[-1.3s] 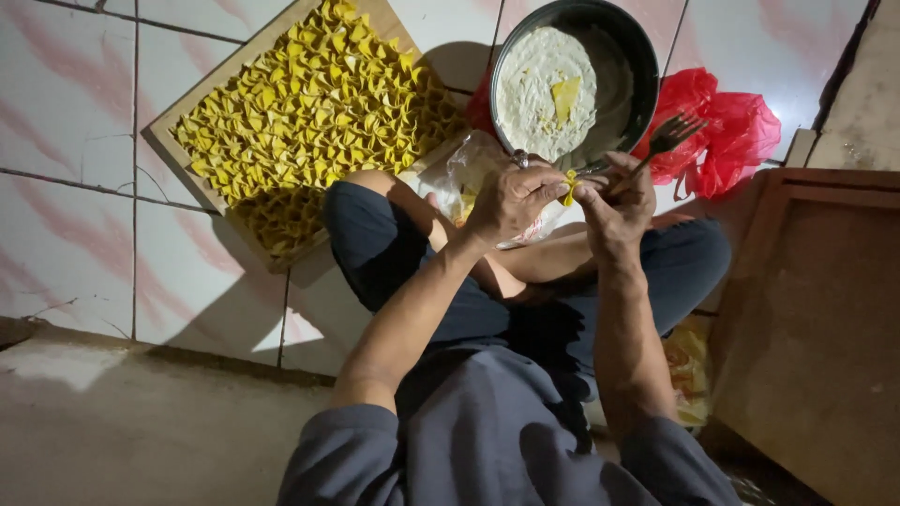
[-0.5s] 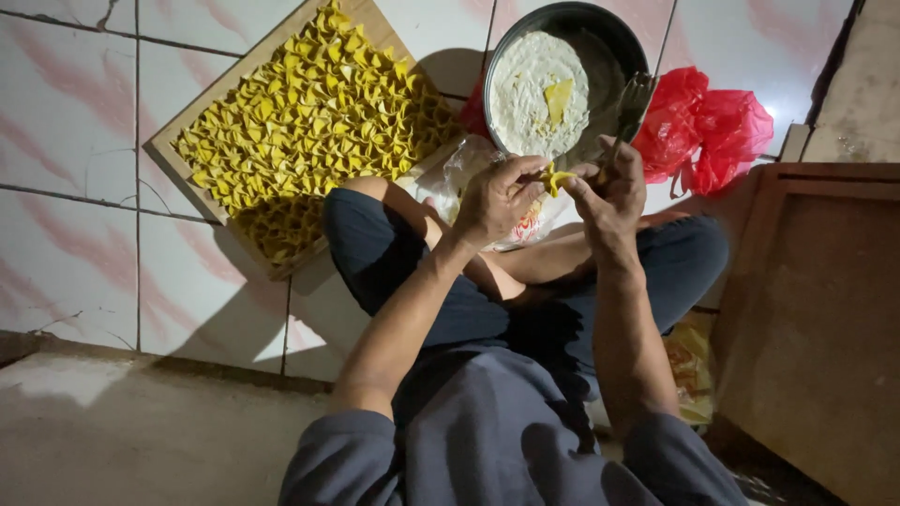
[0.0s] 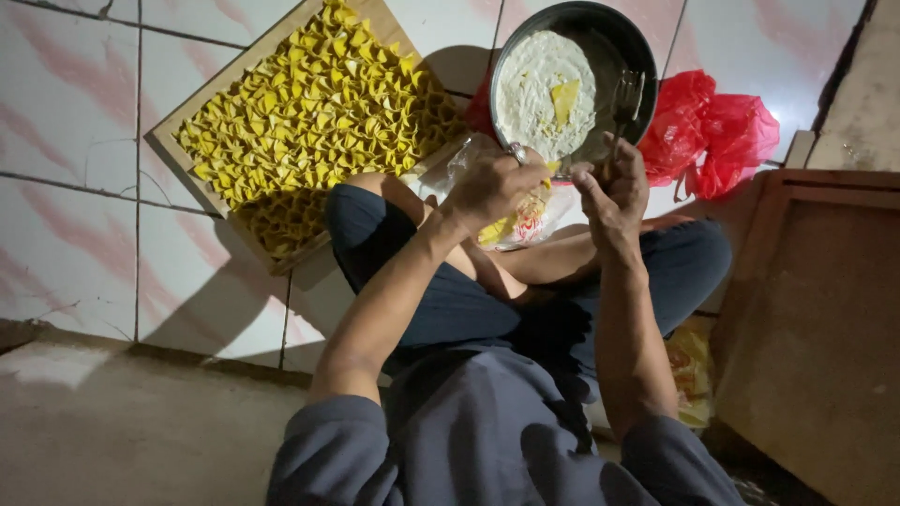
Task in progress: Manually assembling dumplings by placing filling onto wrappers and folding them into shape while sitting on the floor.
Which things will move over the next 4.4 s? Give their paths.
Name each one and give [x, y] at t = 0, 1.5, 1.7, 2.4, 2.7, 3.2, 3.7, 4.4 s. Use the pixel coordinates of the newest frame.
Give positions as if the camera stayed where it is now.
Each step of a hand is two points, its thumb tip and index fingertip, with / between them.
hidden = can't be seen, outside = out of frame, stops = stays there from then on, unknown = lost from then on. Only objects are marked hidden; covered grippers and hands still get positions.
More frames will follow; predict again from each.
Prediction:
metal fork: [620, 126] [591, 142] [592, 143] [606, 132] [607, 133] [610, 130] [594, 151] [565, 154]
yellow dumpling wrapper: hidden hidden hidden hidden hidden hidden [500, 156] [497, 132]
left hand: [536, 182]/[544, 180] [371, 43]/[380, 41] [376, 42]/[381, 14] [530, 205]/[526, 197] [533, 205]/[529, 203] [518, 211]/[517, 206] [483, 141]/[488, 131] [485, 111]/[494, 113]
right hand: [578, 171]/[609, 135] [582, 157]/[587, 139] [582, 150]/[584, 153] [590, 160]/[598, 143] [591, 161]/[598, 146] [598, 160]/[604, 143] [597, 163]/[586, 163] [579, 170]/[570, 168]

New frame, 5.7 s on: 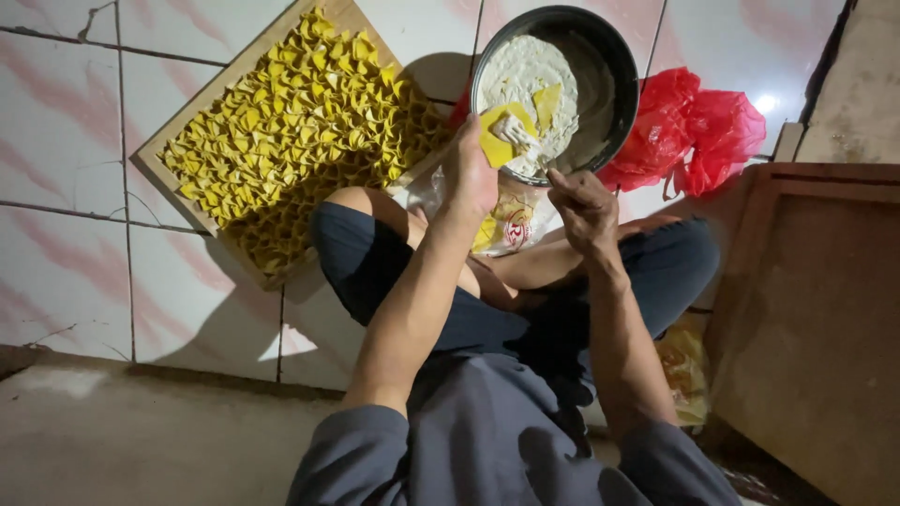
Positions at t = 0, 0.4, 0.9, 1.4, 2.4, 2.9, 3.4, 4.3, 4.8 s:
metal fork: [539, 160] [557, 163] [546, 187] [589, 161] [601, 174] [615, 165] [620, 159] [617, 156] [606, 146]
yellow dumpling wrapper: [503, 135] [501, 132] [508, 149] [521, 170] [558, 187] [557, 192] stops
left hand: [472, 113]/[484, 111] [472, 120]/[491, 106] [481, 129]/[486, 123] [506, 141]/[511, 153] [545, 195]/[545, 193] [549, 196]/[544, 197] [549, 197]/[552, 192] stops
right hand: [547, 193]/[548, 173] [571, 191]/[565, 177] [571, 213]/[560, 200] [542, 191]/[557, 168] [560, 190]/[573, 182] [557, 194]/[577, 175] [560, 193]/[593, 181] [555, 199]/[587, 159] [557, 190]/[584, 156]

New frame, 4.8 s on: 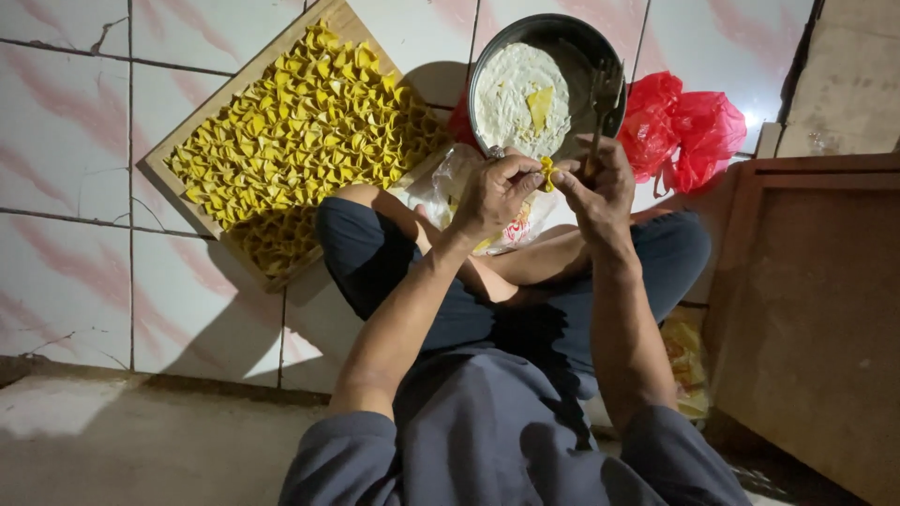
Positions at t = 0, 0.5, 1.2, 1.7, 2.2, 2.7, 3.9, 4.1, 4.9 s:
metal fork: [598, 129] [583, 132] [577, 133] [585, 134] [578, 140] [577, 143] [601, 153] [597, 154] [595, 133]
yellow dumpling wrapper: [547, 173] [546, 167] [540, 171] [418, 111] hidden hidden hidden hidden hidden
left hand: [545, 176]/[547, 174] [537, 175]/[538, 169] [528, 182]/[538, 183] [412, 111]/[423, 117] [335, 24]/[342, 11] [339, 31]/[349, 18] [471, 197]/[473, 204] [476, 200]/[474, 202] [467, 173]/[471, 171]
right hand: [553, 173]/[577, 140] [560, 172]/[558, 170] [561, 166]/[557, 168] [573, 162]/[575, 149] [572, 152]/[571, 153] [570, 152]/[570, 148] [593, 168]/[586, 164] [589, 171]/[586, 164] [592, 164]/[593, 140]

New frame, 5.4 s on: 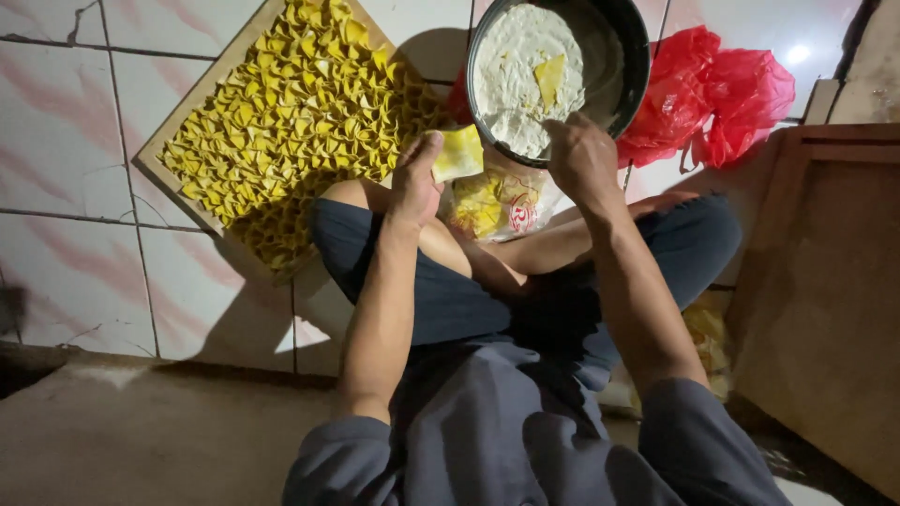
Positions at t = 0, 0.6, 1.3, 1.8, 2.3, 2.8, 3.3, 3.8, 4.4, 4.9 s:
metal fork: [543, 124] [543, 137] [546, 136] [538, 149] [544, 162] [551, 180] [543, 165] [547, 177] [602, 156] [641, 151]
yellow dumpling wrapper: [457, 153] [453, 144] [464, 131] [504, 124] [515, 128] [497, 131] [514, 139] [515, 147] [513, 159] [543, 180]
left hand: [438, 133]/[447, 137] [437, 121]/[446, 124] [441, 109]/[454, 104] [467, 110]/[480, 109] [483, 112]/[493, 94] [459, 123]/[470, 111] [478, 127]/[483, 133] [478, 129]/[493, 131] [503, 132]/[520, 142] [514, 186]/[531, 173]
right hand: [555, 141]/[540, 134] [559, 150]/[551, 147] [564, 161]/[553, 146] [549, 188]/[553, 165] [568, 191]/[559, 174] [577, 206]/[567, 194] [552, 192]/[557, 170] [550, 206]/[556, 185] [552, 188]/[569, 163] [571, 177]/[583, 167]

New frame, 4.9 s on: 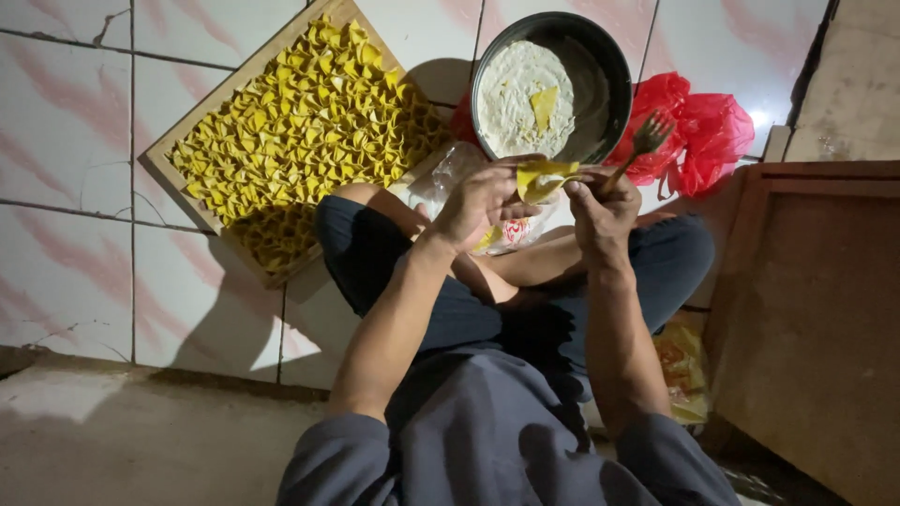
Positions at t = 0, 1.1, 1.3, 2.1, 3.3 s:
metal fork: [633, 157] [632, 167] [634, 168] [624, 169] [574, 153]
yellow dumpling wrapper: [546, 179] [555, 188] [554, 192] [548, 200] [537, 189]
left hand: [522, 177]/[536, 170] [551, 186]/[553, 189] [550, 187]/[552, 192] [541, 202]/[545, 205] [527, 198]/[538, 186]
right hand: [570, 180]/[581, 171] [556, 195]/[575, 177] [555, 198]/[578, 176] [547, 205]/[575, 168] [556, 191]/[551, 187]

